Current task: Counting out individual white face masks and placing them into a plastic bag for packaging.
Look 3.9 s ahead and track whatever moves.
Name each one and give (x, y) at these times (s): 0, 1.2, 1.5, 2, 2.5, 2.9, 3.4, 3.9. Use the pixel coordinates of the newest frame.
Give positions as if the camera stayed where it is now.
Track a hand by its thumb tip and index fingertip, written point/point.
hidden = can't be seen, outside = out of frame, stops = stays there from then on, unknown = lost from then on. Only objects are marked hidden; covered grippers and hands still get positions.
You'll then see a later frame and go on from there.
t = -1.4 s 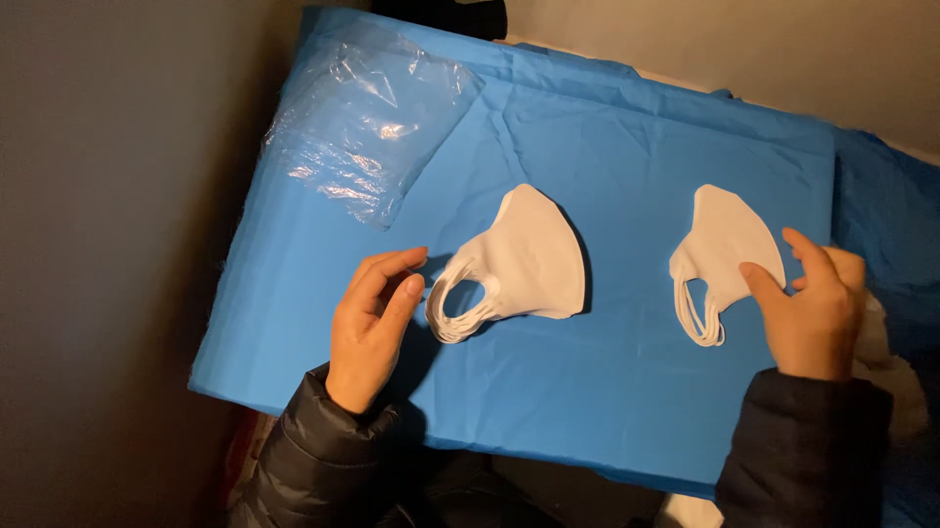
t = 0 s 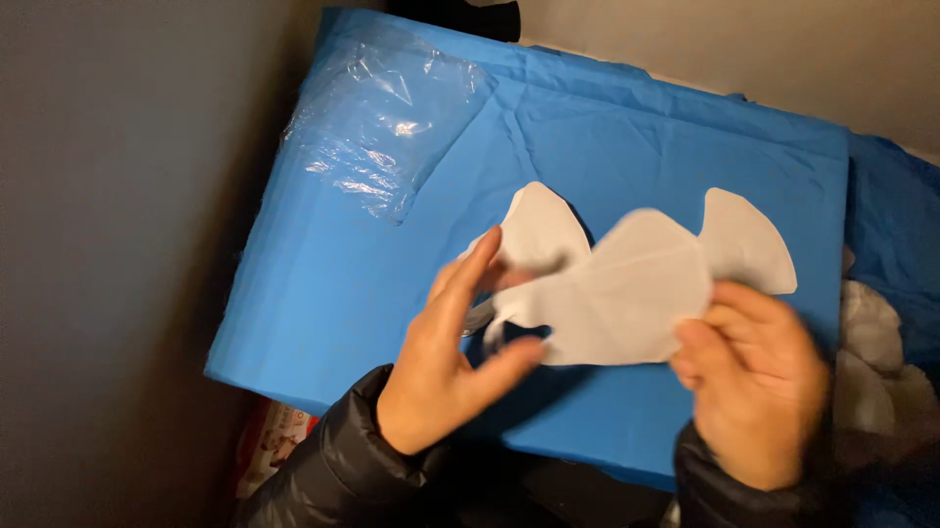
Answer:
white face mask: (624, 298) (528, 259) (527, 261) (526, 259) (533, 263) stops
white face mask: (746, 245) (746, 245) (746, 245) (746, 245) (746, 245) (738, 255) (753, 257) (612, 300)
left hand: (544, 351)/(495, 235) (458, 299)/(456, 250) (446, 294)/(459, 262) (466, 300)/(452, 253) (414, 279)/(423, 257) (418, 280)/(426, 258) (418, 282)/(423, 259) (505, 328)/(498, 249)
right hand: (688, 336)/(716, 291) (580, 265)/(572, 225) (583, 267)/(554, 244) (584, 267)/(564, 240) (758, 277)/(808, 232) (754, 277)/(783, 244) (799, 281)/(818, 272) (669, 352)/(696, 288)

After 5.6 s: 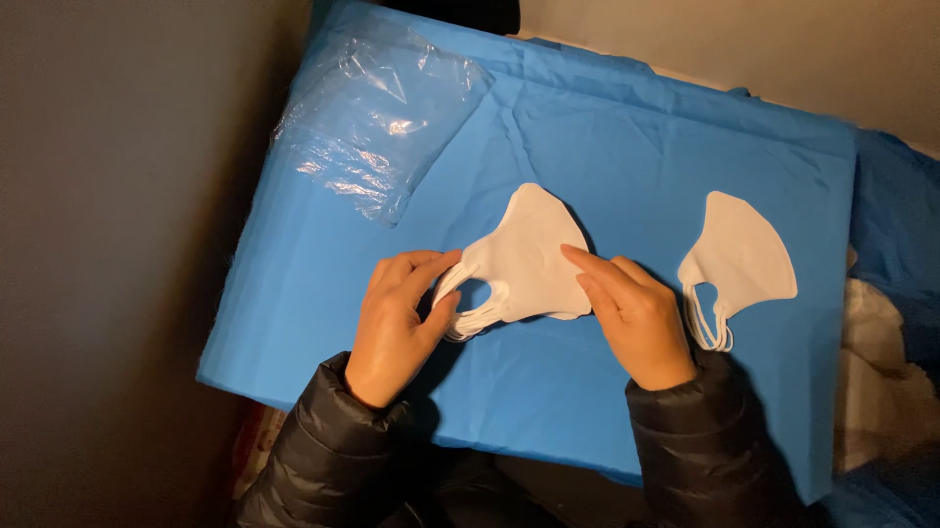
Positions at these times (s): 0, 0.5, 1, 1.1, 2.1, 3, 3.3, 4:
white face mask: (739, 255) (739, 255) (745, 253) (744, 254) (623, 300) (531, 254) stops
left hand: (456, 299)/(461, 256) (436, 287)/(442, 252) (433, 284)/(441, 255) (435, 283)/(441, 255) (534, 352)/(524, 261) (474, 291)/(462, 243) (449, 291)/(458, 250) (457, 289)/(449, 250)
right hand: (586, 275)/(559, 247) (772, 287)/(800, 240) (758, 283)/(796, 243) (759, 284)/(796, 246) (681, 341)/(707, 298) (586, 271)/(573, 234) (586, 277)/(569, 245) (755, 278)/(784, 242)

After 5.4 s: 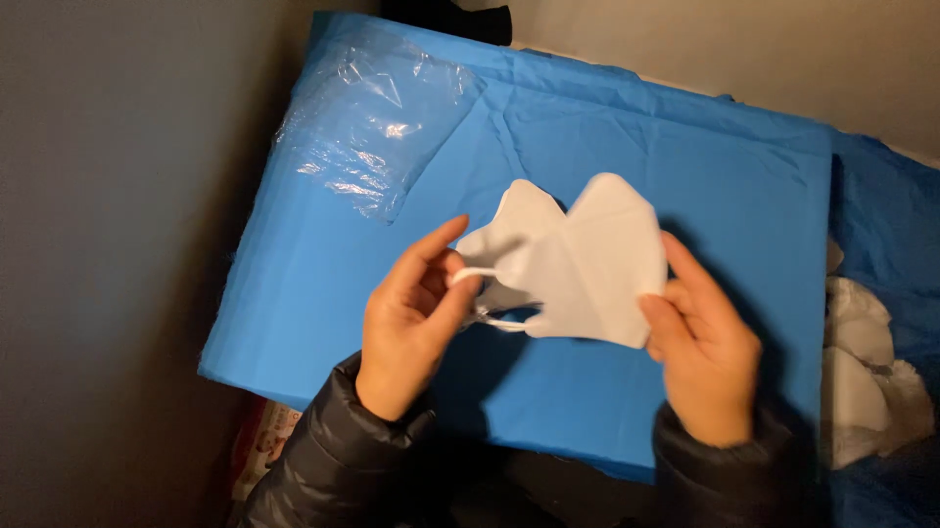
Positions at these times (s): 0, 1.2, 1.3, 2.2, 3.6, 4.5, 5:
white face mask: (590, 268) (527, 252) (527, 252) hidden hidden hidden hidden
stack of white face masks: (514, 238) (514, 238) (514, 238) (541, 257) (537, 361) (525, 353) (517, 348)
left hand: (477, 288)/(467, 226) (459, 289)/(451, 245) (460, 292)/(450, 247) (537, 250)/(496, 197) (499, 365)/(497, 300) (503, 372)/(503, 323) (507, 364)/(501, 327)
right hand: (645, 306)/(665, 243) (580, 263)/(565, 234) (582, 266)/(567, 238) (576, 266)/(577, 230) (536, 377)/(585, 307) (523, 387)/(550, 299) (514, 381)/(545, 297)

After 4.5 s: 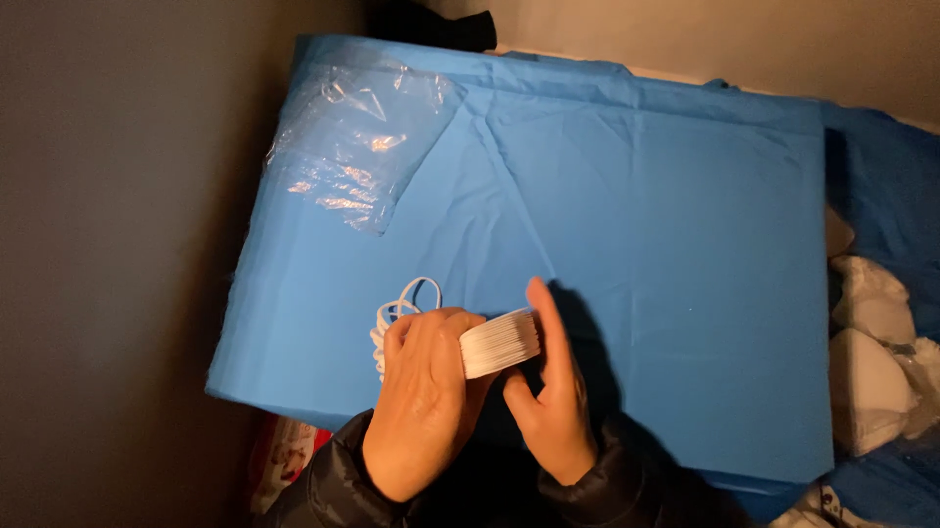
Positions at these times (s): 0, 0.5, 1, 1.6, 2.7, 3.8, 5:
stack of white face masks: (491, 345) (485, 341) (523, 335) (532, 319) (528, 315) (509, 318) (491, 290)
clear plastic bag: (363, 142) (363, 142) (363, 142) (363, 142) (401, 139) (495, 203) (489, 200)
left hand: (492, 369)/(486, 320) (494, 360)/(484, 324) (462, 388)/(464, 292) (460, 371)/(455, 301) (362, 173)/(374, 159) (483, 272)/(487, 262) (461, 275)/(467, 253)
right hand: (518, 384)/(537, 293) (508, 378)/(532, 291) (564, 359)/(566, 302) (563, 318)/(565, 292) (567, 322)/(565, 285) (542, 330)/(549, 277) (520, 329)/(497, 261)

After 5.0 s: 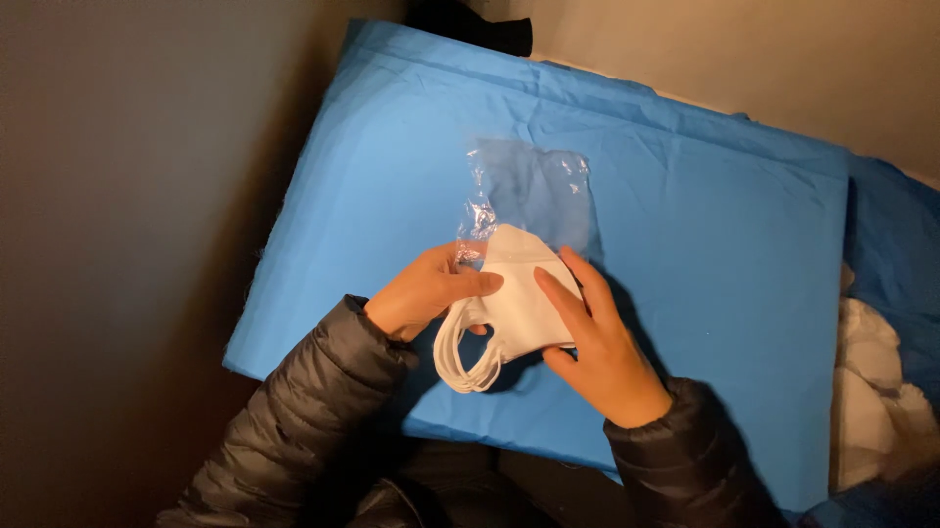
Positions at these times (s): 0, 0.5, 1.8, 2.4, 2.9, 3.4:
stack of white face masks: (520, 298) (519, 279) (525, 279) (514, 275) (497, 277) (495, 252)
clear plastic bag: (529, 210) (520, 205) (511, 220) (496, 225) (481, 236) (485, 246)
left hand: (494, 279)/(499, 259) (476, 256)/(492, 259) (496, 317)/(504, 277) (484, 318)/(506, 290) (489, 333)/(505, 319) (504, 358)/(527, 338)
right hand: (546, 338)/(534, 269) (578, 293)/(540, 251) (576, 302)/(526, 244) (565, 301)/(510, 239) (545, 284)/(479, 244) (513, 261)/(455, 231)

